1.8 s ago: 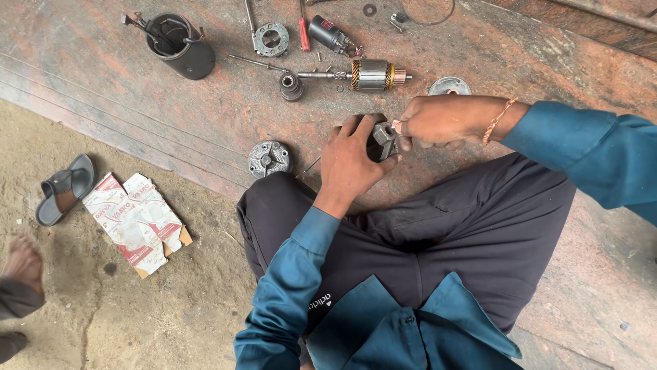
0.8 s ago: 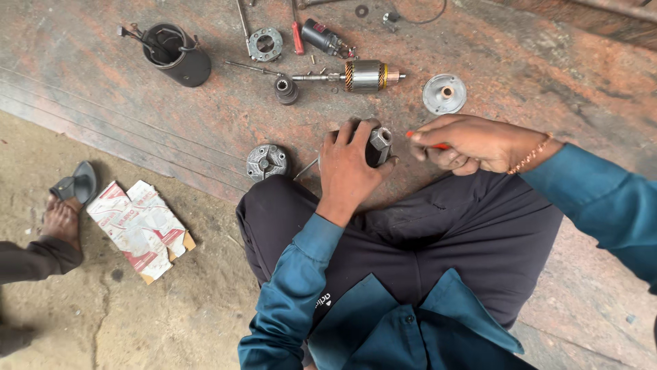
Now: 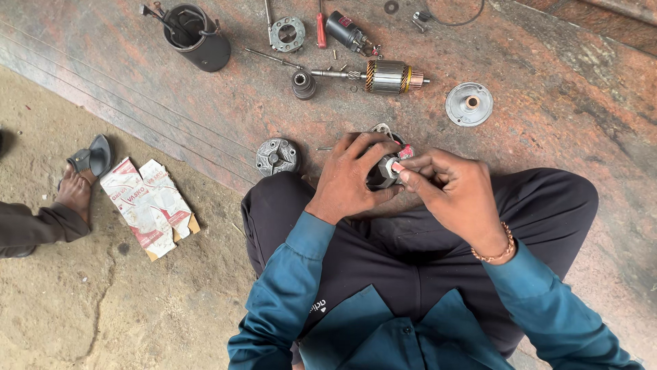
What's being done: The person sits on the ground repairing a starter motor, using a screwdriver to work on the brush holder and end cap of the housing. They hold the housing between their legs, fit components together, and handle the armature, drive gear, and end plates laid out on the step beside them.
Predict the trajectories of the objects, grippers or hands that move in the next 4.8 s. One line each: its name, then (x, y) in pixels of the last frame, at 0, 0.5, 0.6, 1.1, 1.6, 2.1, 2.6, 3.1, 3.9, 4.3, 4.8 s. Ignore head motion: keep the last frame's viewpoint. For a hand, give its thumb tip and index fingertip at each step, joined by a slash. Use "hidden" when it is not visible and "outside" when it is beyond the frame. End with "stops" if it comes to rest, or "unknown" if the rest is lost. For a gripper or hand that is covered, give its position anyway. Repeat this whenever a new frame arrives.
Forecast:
grey and red starter drive housing: (386, 164) (393, 166) (393, 166) (397, 163) (396, 160) (400, 159) (402, 158) (405, 149) (398, 146) (399, 144) (402, 131)
small orange hand tool: (400, 169) (409, 171) (412, 174) (416, 167) hidden hidden hidden hidden (447, 130) (455, 148) (443, 157)
left hand: (396, 191)/(397, 147) (399, 192)/(404, 150) (399, 193)/(407, 152) (400, 189)/(408, 147) (396, 187)/(405, 142) (403, 185)/(409, 139) (403, 187)/(411, 138) (408, 177)/(413, 132) (411, 167)/(402, 125) (407, 173)/(407, 132) (422, 173)/(428, 145)
right hand: (404, 173)/(407, 167) (415, 179)/(418, 172) (418, 182)/(417, 174) (422, 183)/(419, 172) (438, 182)/(426, 167) (445, 166)/(418, 157) (461, 149)/(425, 156) (505, 125)/(477, 118) (446, 135)/(442, 112) (453, 150)/(450, 135) (439, 157)/(438, 139)

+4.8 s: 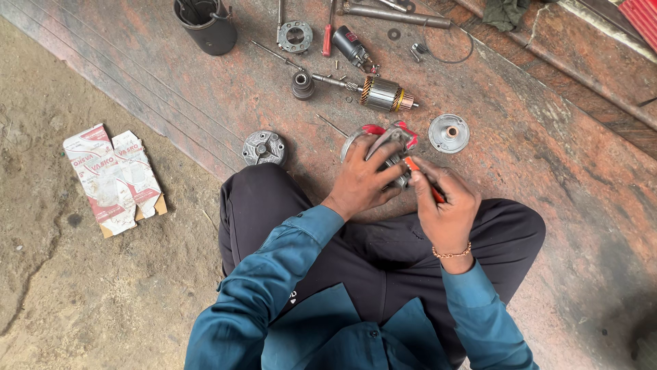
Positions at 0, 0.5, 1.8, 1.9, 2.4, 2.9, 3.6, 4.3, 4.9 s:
small orange hand tool: (421, 175) (416, 179) hidden hidden hidden hidden hidden (413, 156) (405, 150)
left hand: (398, 190)/(408, 163) (392, 168)/(384, 131) (400, 168)/(389, 129) (401, 169)/(390, 130) (402, 168)/(389, 130) (401, 169)/(385, 130) (401, 176)/(397, 136) (399, 170)/(395, 130) (402, 168)/(395, 129)
right hand: (417, 174)/(419, 158) (411, 178)/(414, 163) (420, 150)/(394, 136) (429, 154)/(403, 138) (426, 150)/(394, 148) (440, 150)/(397, 146) (420, 177)/(411, 159) (418, 165)/(415, 147) (419, 161)/(407, 144)

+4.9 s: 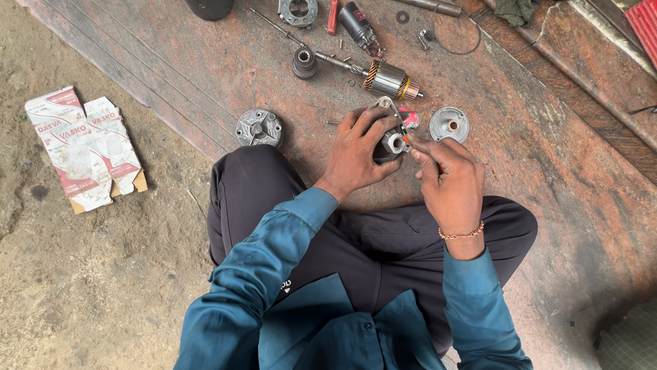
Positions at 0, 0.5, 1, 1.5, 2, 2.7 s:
grey and red starter drive housing: (391, 134) (390, 133) (381, 135) (402, 180) (364, 142) (365, 146)
small orange hand tool: (408, 141) (402, 153) (458, 145) (428, 149) (426, 148) (417, 146)
left hand: (400, 159)/(397, 119) (401, 161)/(395, 120) (388, 158)/(387, 121) (417, 227)/(406, 195) (354, 170)/(392, 170) (358, 165)/(367, 133)
right hand: (421, 153)/(411, 135) (406, 159)/(402, 147) (460, 155)/(463, 142) (433, 161)/(431, 150) (428, 153)/(426, 145) (419, 150)/(416, 142)

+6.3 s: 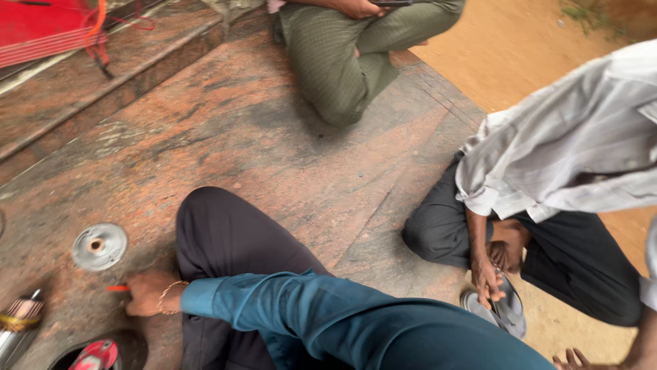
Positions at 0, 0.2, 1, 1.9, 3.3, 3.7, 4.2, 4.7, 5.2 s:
grey and red starter drive housing: hidden hidden (166, 369) (178, 358) (200, 332) (199, 323) (191, 332) (159, 356) (150, 360)
small orange hand tool: (119, 289) (122, 289) (146, 278) (144, 277) (128, 294) (139, 279) (148, 284) (152, 285) (154, 291)
right hand: (104, 309)/(112, 283) (102, 310)/(109, 281) (135, 293)/(135, 271) (136, 292)/(134, 272) (126, 295)/(116, 309) (137, 286)/(131, 294) (143, 291)/(141, 296) (146, 299)/(143, 301) (152, 305)/(149, 303)

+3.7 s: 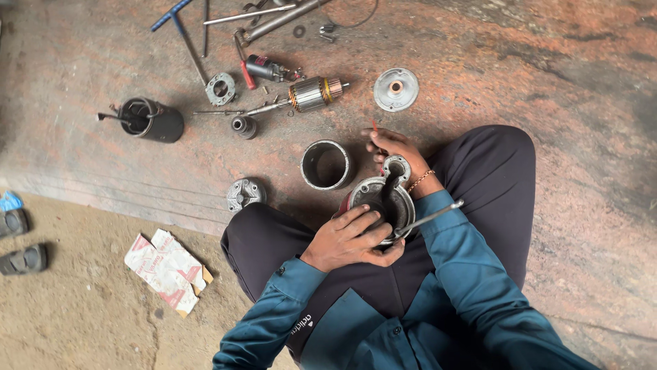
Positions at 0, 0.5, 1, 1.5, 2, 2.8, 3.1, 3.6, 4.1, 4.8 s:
grey and red starter drive housing: (382, 206) (377, 208) (350, 195) (343, 190) (338, 188) (329, 155) (327, 151) (324, 150) (329, 147) (330, 153)
small orange hand tool: (376, 129) (375, 138) (375, 140) (371, 144) (365, 150) (369, 152) (369, 152) (371, 145) (372, 135) (376, 133)
left hand: (388, 234)/(401, 245) (368, 221)/(375, 204) (346, 195)/(324, 167) (337, 188)/(315, 161) (330, 180)/(309, 156) (323, 143)/(345, 120) (322, 135)/(344, 113) (306, 122)/(310, 102) (351, 150)/(301, 124) (356, 181)/(324, 123)
right hand: (373, 134)/(362, 132) (370, 139)/(363, 139) (364, 144)/(360, 142) (361, 151)/(360, 147) (357, 159)/(363, 151) (360, 155)/(362, 146) (357, 155)/(364, 148) (362, 148)/(367, 143) (364, 138)/(363, 139) (371, 138)/(368, 137)

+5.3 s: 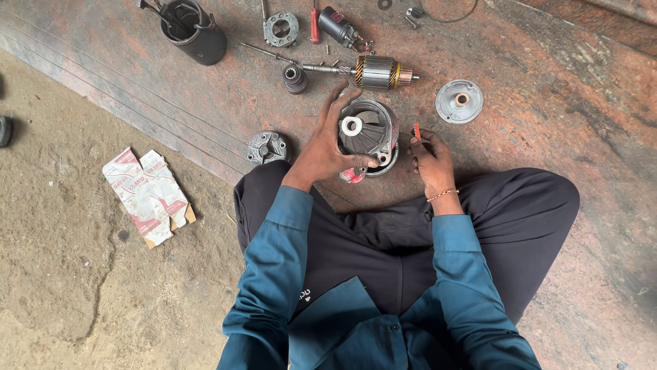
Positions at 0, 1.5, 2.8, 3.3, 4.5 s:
grey and red starter drive housing: (365, 134) (356, 137) (360, 142) (344, 128) (346, 127)
small orange hand tool: (418, 133) (431, 130) (418, 130) (402, 126) (401, 125)
left hand: (376, 172)/(358, 90) (374, 159)/(329, 102) (373, 179)/(343, 104) (349, 156)/(329, 90) (359, 149)/(316, 86)
right hand: (410, 136)/(411, 130) (422, 134)/(428, 118) (416, 135)/(414, 127) (402, 129)/(399, 123) (400, 130)/(397, 126)

